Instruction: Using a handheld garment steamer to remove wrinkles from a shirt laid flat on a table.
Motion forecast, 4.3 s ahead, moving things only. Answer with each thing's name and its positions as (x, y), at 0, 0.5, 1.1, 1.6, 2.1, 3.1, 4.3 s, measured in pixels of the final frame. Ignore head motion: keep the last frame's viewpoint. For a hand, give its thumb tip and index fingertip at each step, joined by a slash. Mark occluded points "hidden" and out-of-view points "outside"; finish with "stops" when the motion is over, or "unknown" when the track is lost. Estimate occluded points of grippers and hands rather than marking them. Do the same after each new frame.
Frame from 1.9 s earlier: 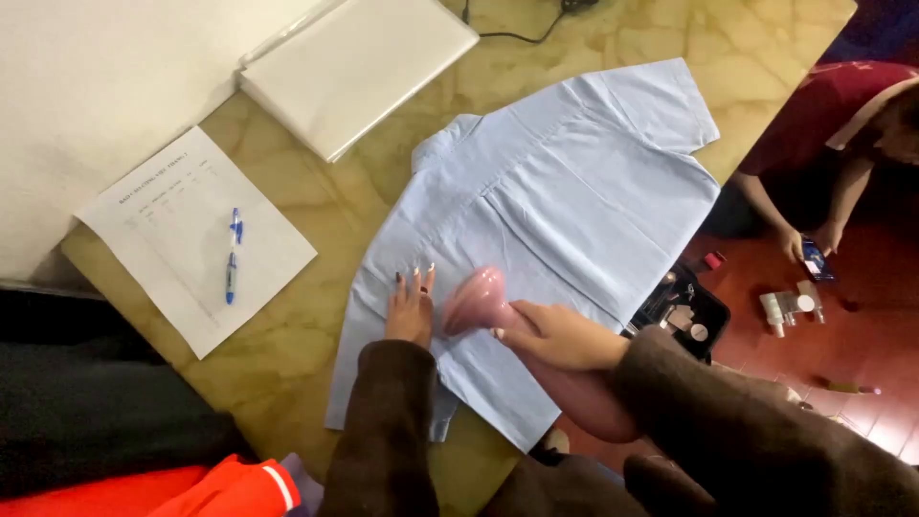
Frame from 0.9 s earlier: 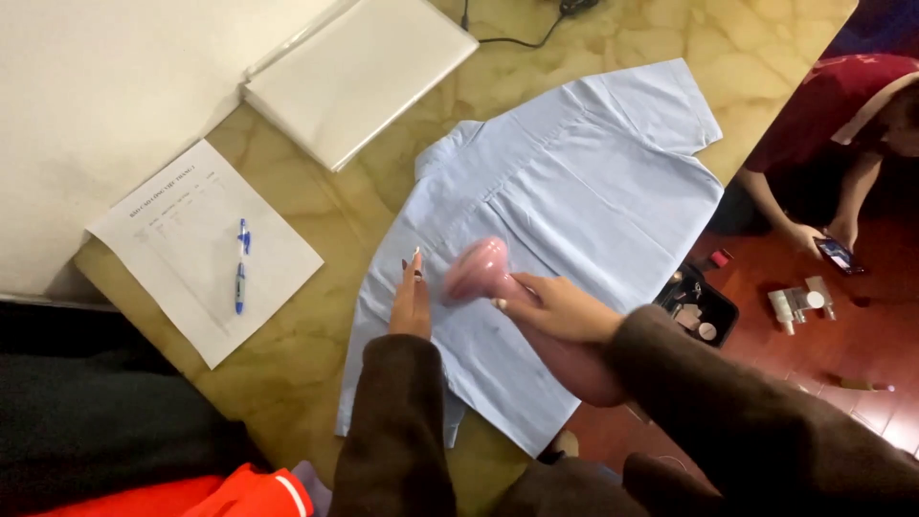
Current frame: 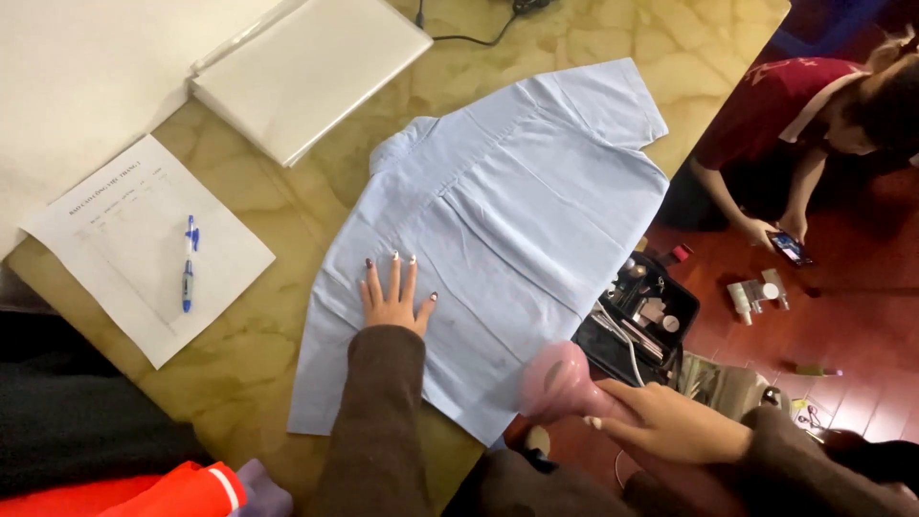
pink handheld garment steamer: (610, 418) (501, 292) (537, 304) (611, 388) (419, 282) (407, 268) (367, 237)
left hand: (432, 297)/(411, 260) (393, 262)/(376, 239) (435, 283)/(425, 258) (421, 278)/(402, 250) (368, 304)/(325, 287) (364, 304)/(325, 286) (362, 301)/(331, 278)
right hand: (592, 423)/(592, 400) (473, 290)/(473, 267) (514, 302)/(516, 292) (600, 395)/(595, 389) (385, 283)/(394, 255) (377, 267)/(383, 242) (334, 229)/(352, 226)

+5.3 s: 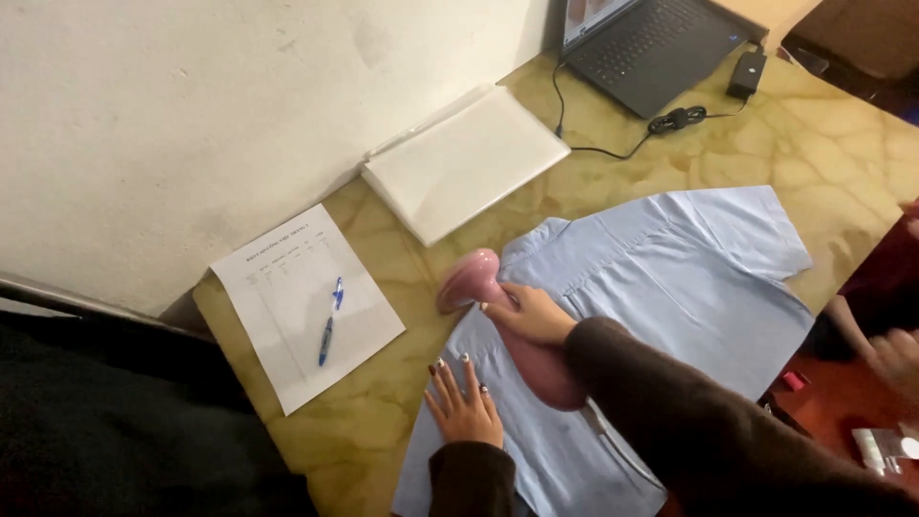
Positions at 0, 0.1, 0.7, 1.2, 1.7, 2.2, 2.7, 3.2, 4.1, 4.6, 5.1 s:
pink handheld garment steamer: (507, 319) (515, 325) (528, 337) (536, 340) (532, 331) (538, 339) (531, 328) (551, 357) (541, 358) (501, 326) (538, 372)
right hand: (485, 305)/(490, 302) (493, 311)/(505, 315) (507, 322)/(521, 325) (516, 324)/(524, 328) (509, 316)/(521, 317) (515, 321)/(519, 319) (497, 312)/(515, 296) (528, 336)/(537, 340) (517, 338)/(528, 341) (469, 310)/(483, 293) (503, 368)/(512, 342)

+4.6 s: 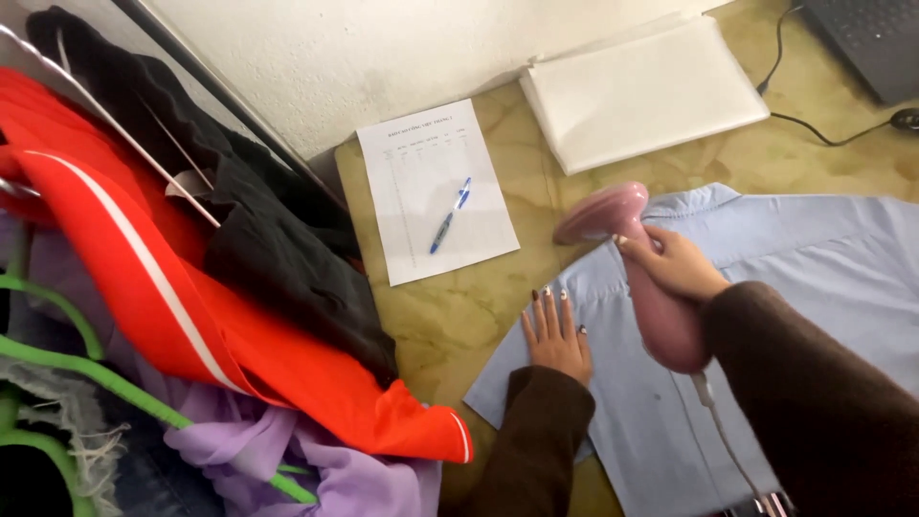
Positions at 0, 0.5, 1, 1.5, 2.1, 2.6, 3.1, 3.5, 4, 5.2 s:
pink handheld garment steamer: (638, 269) (670, 326) (634, 272) (653, 312) (662, 306) (643, 293) (722, 322) (692, 285) (640, 436) (612, 418)
left hand: (581, 331)/(565, 296) (582, 330)/(561, 298) (582, 331)/(560, 298) (581, 330)/(557, 298) (581, 331)/(557, 298) (582, 330)/(558, 297) (580, 331)/(558, 296) (577, 328)/(556, 296) (517, 397)/(489, 366) (511, 399)/(484, 372)
right hand: (613, 240)/(626, 232) (637, 307)/(646, 288) (606, 245)/(619, 235) (627, 292)/(631, 274) (637, 284)/(639, 268) (623, 271)/(630, 257) (700, 295)/(707, 277) (673, 258)/(678, 267) (619, 418)/(609, 402) (579, 401)/(585, 393)

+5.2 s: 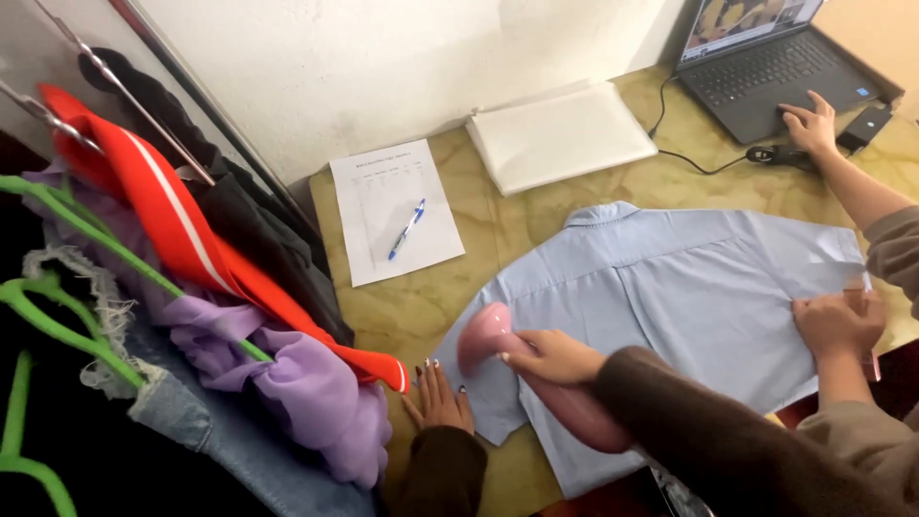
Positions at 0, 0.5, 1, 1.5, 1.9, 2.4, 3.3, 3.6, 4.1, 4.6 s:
pink handheld garment steamer: (531, 372) (525, 379) (517, 382) (535, 399) (522, 393) (529, 396) (519, 390) (531, 391) (496, 372) (516, 385)
left hand: (460, 392)/(435, 366) (495, 433)/(429, 381) (495, 433)/(429, 378) (496, 432)/(427, 378) (496, 432)/(422, 382) (497, 437)/(420, 381) (490, 441)/(414, 378) (487, 423)/(418, 377) (492, 442)/(414, 383) (488, 443)/(417, 382)
right hand: (502, 354)/(512, 358) (496, 360)/(508, 363) (489, 365)/(508, 372) (507, 389)/(518, 387) (494, 380)/(500, 378) (497, 393)/(504, 376) (484, 389)/(493, 370) (501, 391)/(505, 371) (458, 368)/(470, 349) (485, 384)/(490, 365)

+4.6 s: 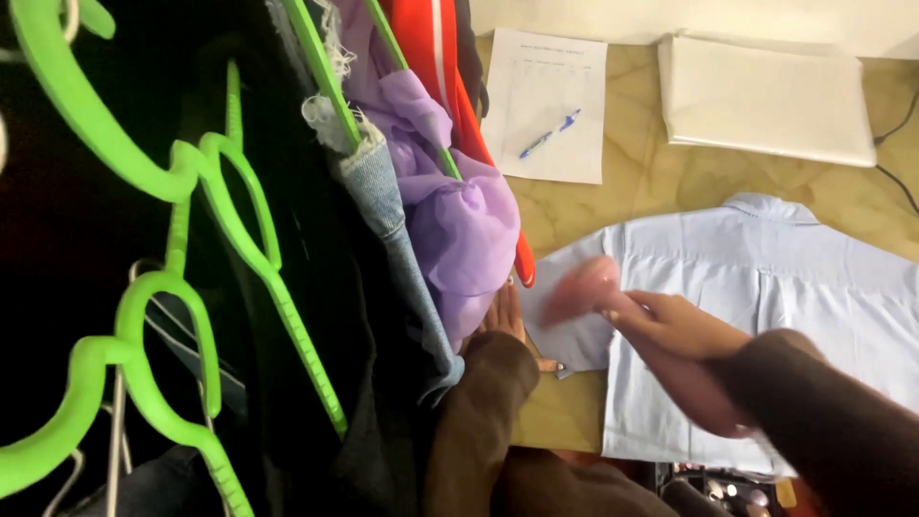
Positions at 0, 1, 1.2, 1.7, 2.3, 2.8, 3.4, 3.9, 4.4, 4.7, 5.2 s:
pink handheld garment steamer: (635, 333) (611, 302) (612, 302) (644, 327) (650, 332) (608, 288) (658, 335) (670, 300) (782, 419) (749, 335) (755, 443)
left hand: (554, 373)/(511, 287) (561, 375)/(508, 284) (560, 371)/(508, 284) (561, 369)/(507, 283) (553, 371)/(509, 286) (558, 370)/(509, 288) (557, 364)/(517, 287) (550, 322)/(502, 282) (628, 309)/(634, 274) (624, 305)/(637, 275) (633, 318)/(627, 281)
right hand: (607, 317)/(608, 302) (581, 286)/(593, 273) (589, 285)/(593, 274) (620, 317)/(619, 301) (625, 329)/(623, 314) (583, 278)/(584, 268) (638, 331)/(630, 318) (659, 268)/(646, 270) (771, 395)/(758, 381) (743, 303)/(737, 320) (736, 422)/(732, 404)

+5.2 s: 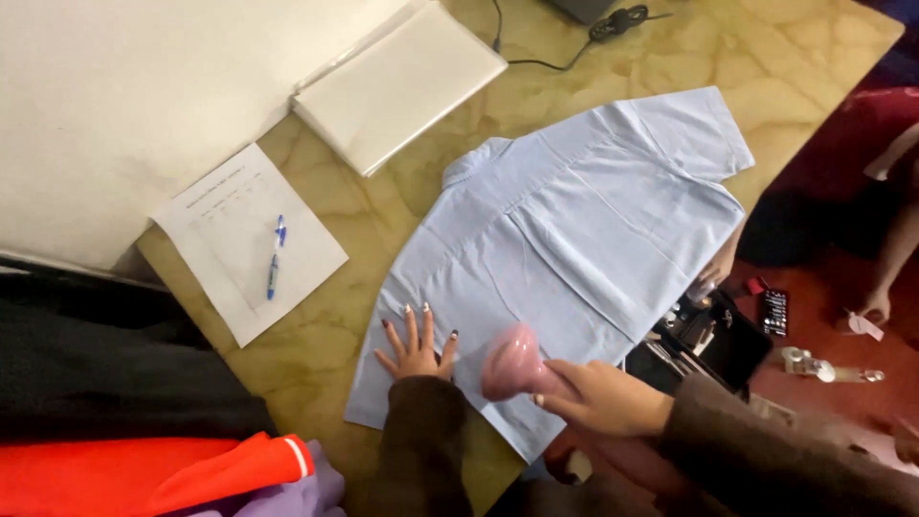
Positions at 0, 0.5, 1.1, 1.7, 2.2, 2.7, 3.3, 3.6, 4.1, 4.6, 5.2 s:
pink handheld garment steamer: (566, 398) (607, 396) (634, 369) (545, 368) (593, 433) (698, 438) (729, 295) (748, 237) (796, 127) (788, 36) (779, 24)
left hand: (455, 338)/(428, 312) (473, 333)/(440, 297) (506, 335)/(485, 302) (413, 340)/(436, 312) (449, 335)/(448, 310) (504, 320)/(474, 289) (542, 290)/(514, 255) (569, 245)/(546, 209) (598, 178)/(577, 151) (608, 175)/(588, 139) (606, 172)/(586, 138)
right hand: (537, 404)/(538, 373) (581, 393)/(574, 362) (605, 358)/(606, 349) (524, 364)/(533, 354) (573, 442)/(586, 423) (674, 434)/(674, 422) (724, 273)/(711, 282) (723, 234)/(728, 230) (782, 129)/(773, 129) (787, 31)/(754, 34) (785, 8)/(772, 14)

